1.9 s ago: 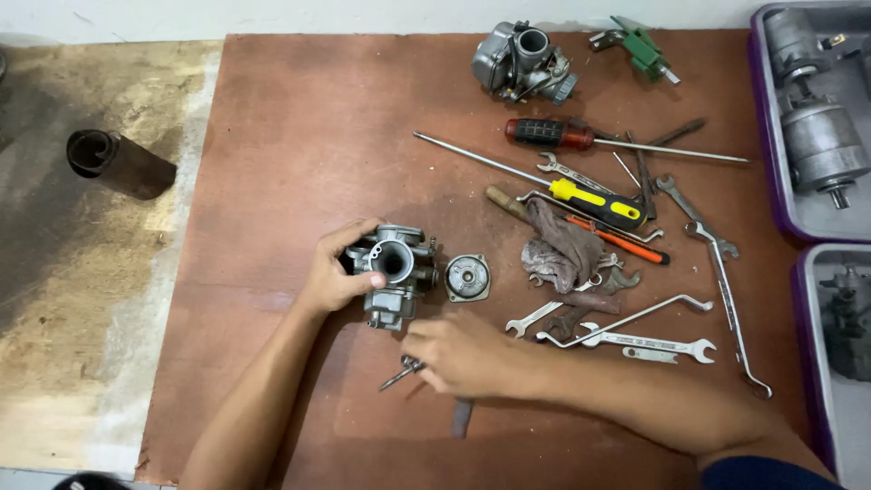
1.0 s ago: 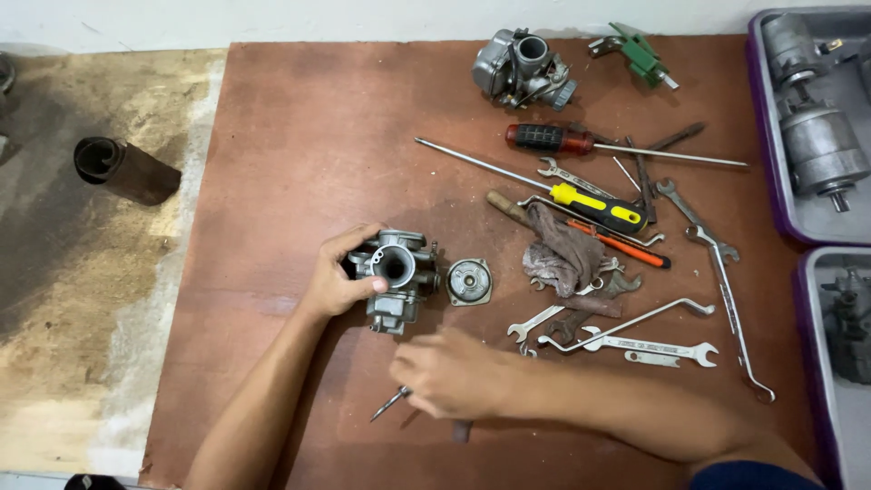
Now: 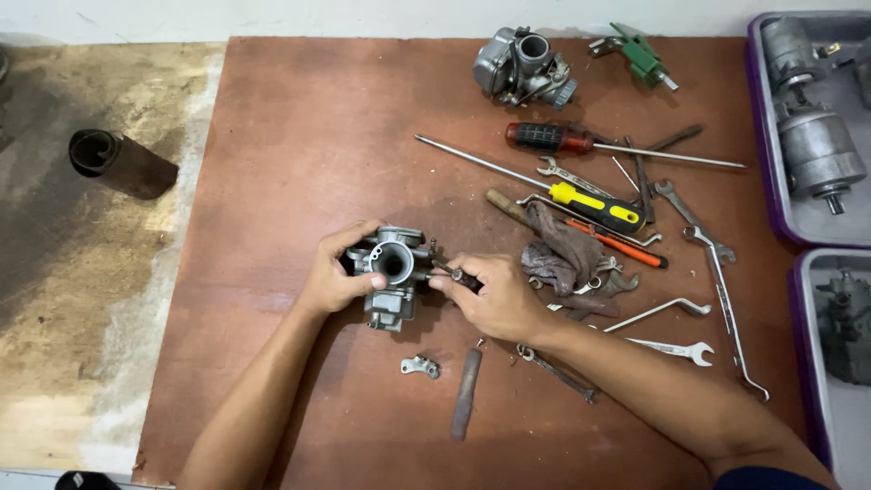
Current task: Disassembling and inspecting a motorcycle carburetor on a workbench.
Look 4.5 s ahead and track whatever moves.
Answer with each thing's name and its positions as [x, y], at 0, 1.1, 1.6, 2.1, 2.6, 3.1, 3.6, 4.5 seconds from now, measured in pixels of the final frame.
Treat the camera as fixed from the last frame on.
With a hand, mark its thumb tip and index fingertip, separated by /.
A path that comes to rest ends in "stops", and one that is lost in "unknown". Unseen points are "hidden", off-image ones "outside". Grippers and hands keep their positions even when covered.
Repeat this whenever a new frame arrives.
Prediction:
grey metal carburetor body: [392, 276] [392, 277] [393, 279] [392, 276] [392, 276] [390, 276] [394, 259] [395, 229]
short dark-handled screwdriver: [463, 278] [460, 283] [467, 262] [457, 282] [463, 260] [451, 270] [439, 246] [436, 187]
left hand: [391, 289]/[387, 230] [391, 290]/[387, 231] [392, 290]/[388, 233] [391, 289]/[386, 230] [392, 289]/[386, 227] [331, 269]/[389, 221] [326, 261]/[382, 202] [340, 242]/[364, 182]
right hand: [436, 282]/[438, 282] [436, 294]/[437, 276] [443, 263]/[445, 279] [443, 291]/[434, 275] [439, 265]/[444, 275] [420, 273]/[407, 251] [410, 248]/[414, 233] [408, 196]/[419, 206]

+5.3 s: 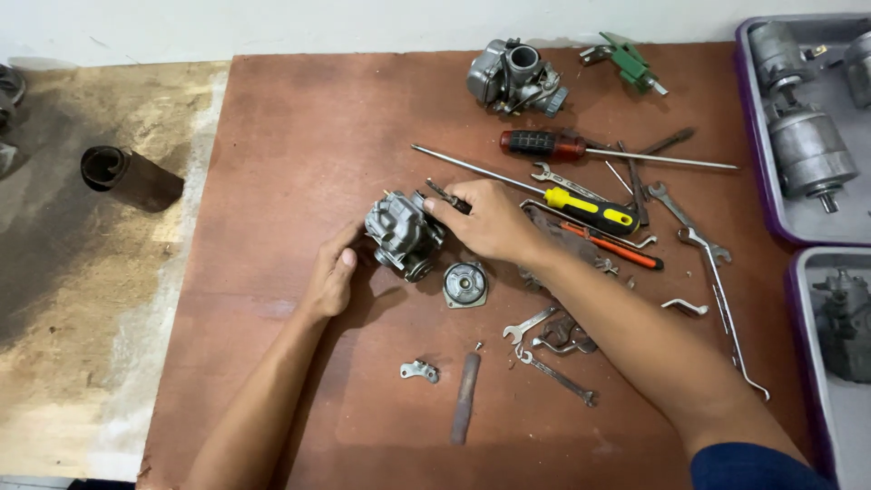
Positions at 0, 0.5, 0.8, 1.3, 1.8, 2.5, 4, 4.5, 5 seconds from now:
grey metal carburetor body: [404, 234] [418, 239] [425, 241] [423, 241] [418, 233] [414, 234] [402, 246] stops
short dark-handled screwdriver: [456, 203] [477, 223] [489, 231] [484, 227] [477, 214] [475, 218] [484, 219] [466, 246] [458, 257]
left hand: [350, 249]/[379, 206] [416, 302]/[394, 210] [409, 299]/[403, 212] [408, 299]/[400, 211] [415, 293]/[391, 208] [414, 294]/[391, 200] [384, 282]/[380, 201] [384, 278]/[375, 198] [395, 276]/[372, 199]
right hand: [426, 204]/[448, 225] [444, 219]/[457, 256] [468, 236]/[474, 269] [457, 224]/[459, 254] [453, 218]/[465, 246] [448, 219]/[456, 248] [467, 234]/[457, 224] [429, 274]/[445, 223] [417, 278]/[431, 219]

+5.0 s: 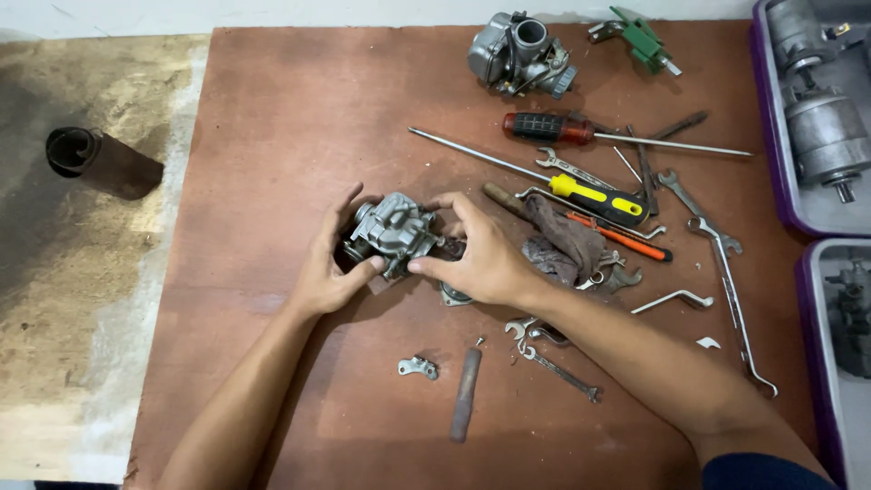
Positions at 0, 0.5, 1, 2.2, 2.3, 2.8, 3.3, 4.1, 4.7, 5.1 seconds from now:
grey metal carburetor body: [392, 233] [388, 231] [389, 236] [397, 242] [396, 242] [396, 246] [396, 253] stops
short dark-handled screwdriver: [452, 246] [454, 248] [440, 290] [449, 285] [448, 286] [450, 282] [467, 239] [494, 217] [482, 204] [464, 211]
left hand: [385, 266]/[361, 184] [347, 253]/[367, 192] [391, 303]/[356, 189] [412, 294]/[374, 202] [413, 296]/[375, 203] [412, 299]/[369, 204] [412, 315]/[371, 209] [417, 313]/[379, 217] stops
right hand: [410, 269]/[423, 206] [402, 266]/[414, 215] [420, 269]/[413, 253] [440, 262]/[433, 249] [439, 264]/[431, 250] [438, 263]/[432, 257] [442, 239]/[433, 234] [481, 232]/[471, 208] [465, 217]/[474, 175] [444, 227]/[444, 178]

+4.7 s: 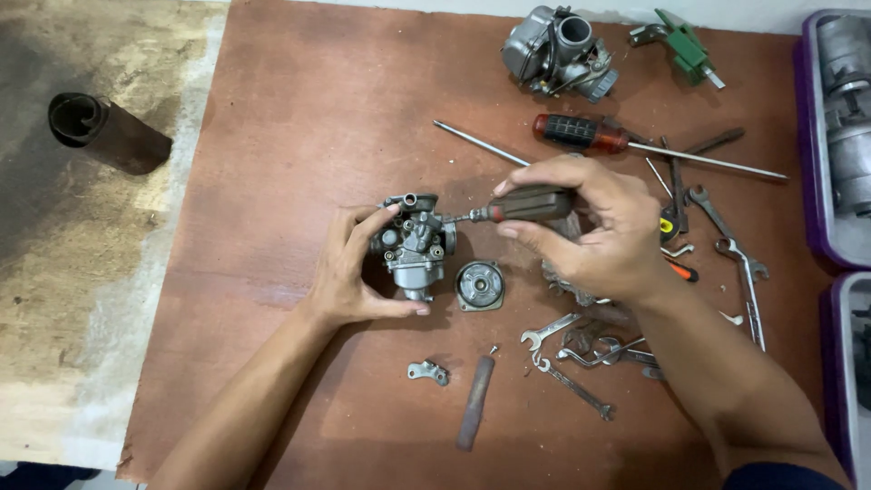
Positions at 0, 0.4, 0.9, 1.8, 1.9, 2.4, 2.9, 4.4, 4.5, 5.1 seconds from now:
short dark-handled screwdriver: [520, 207] [500, 214] [476, 225] [466, 247] [465, 252] [467, 243] [441, 243] [433, 204] [438, 209] [451, 204]
right hand: [499, 219]/[515, 176] [475, 228]/[483, 176] [449, 240]/[448, 188] [438, 252]/[435, 219] [441, 259]/[439, 227] [439, 243]/[440, 214] [428, 245]/[402, 223] [414, 204]/[401, 174] [413, 213]/[396, 181] [430, 215]/[435, 179]

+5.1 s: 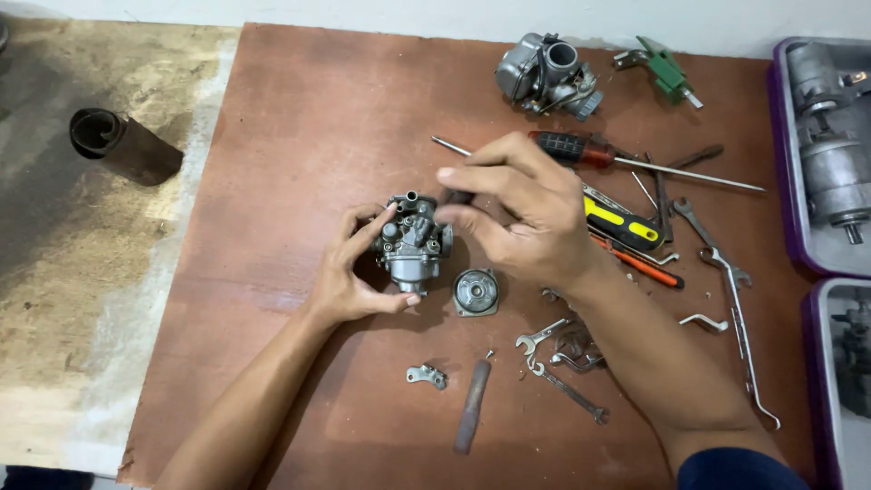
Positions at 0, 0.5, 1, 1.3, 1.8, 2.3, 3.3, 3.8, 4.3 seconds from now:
right hand: [435, 211]/[440, 178] [431, 215]/[438, 187] [432, 218]/[441, 185] [436, 218]/[441, 189] [435, 213]/[441, 175] [462, 202]/[451, 177] [435, 212]/[452, 181] [438, 222]/[440, 175] [450, 201]/[449, 155]

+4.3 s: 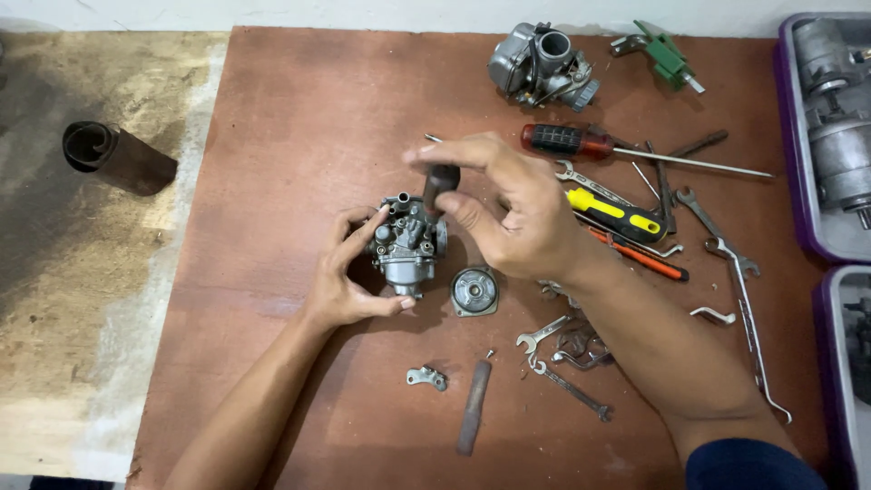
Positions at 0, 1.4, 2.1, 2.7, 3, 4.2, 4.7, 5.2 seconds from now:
short dark-handled screwdriver: [440, 186] [445, 196] [445, 189] [482, 187] [465, 224] [442, 336] [469, 155] [432, 167]
right hand: [437, 204]/[432, 157] [424, 218]/[427, 178] [467, 199]/[432, 165] [460, 194]/[439, 183] [438, 240]/[445, 234] [448, 341]/[453, 335] [451, 151]/[458, 122] [402, 164]/[401, 155]

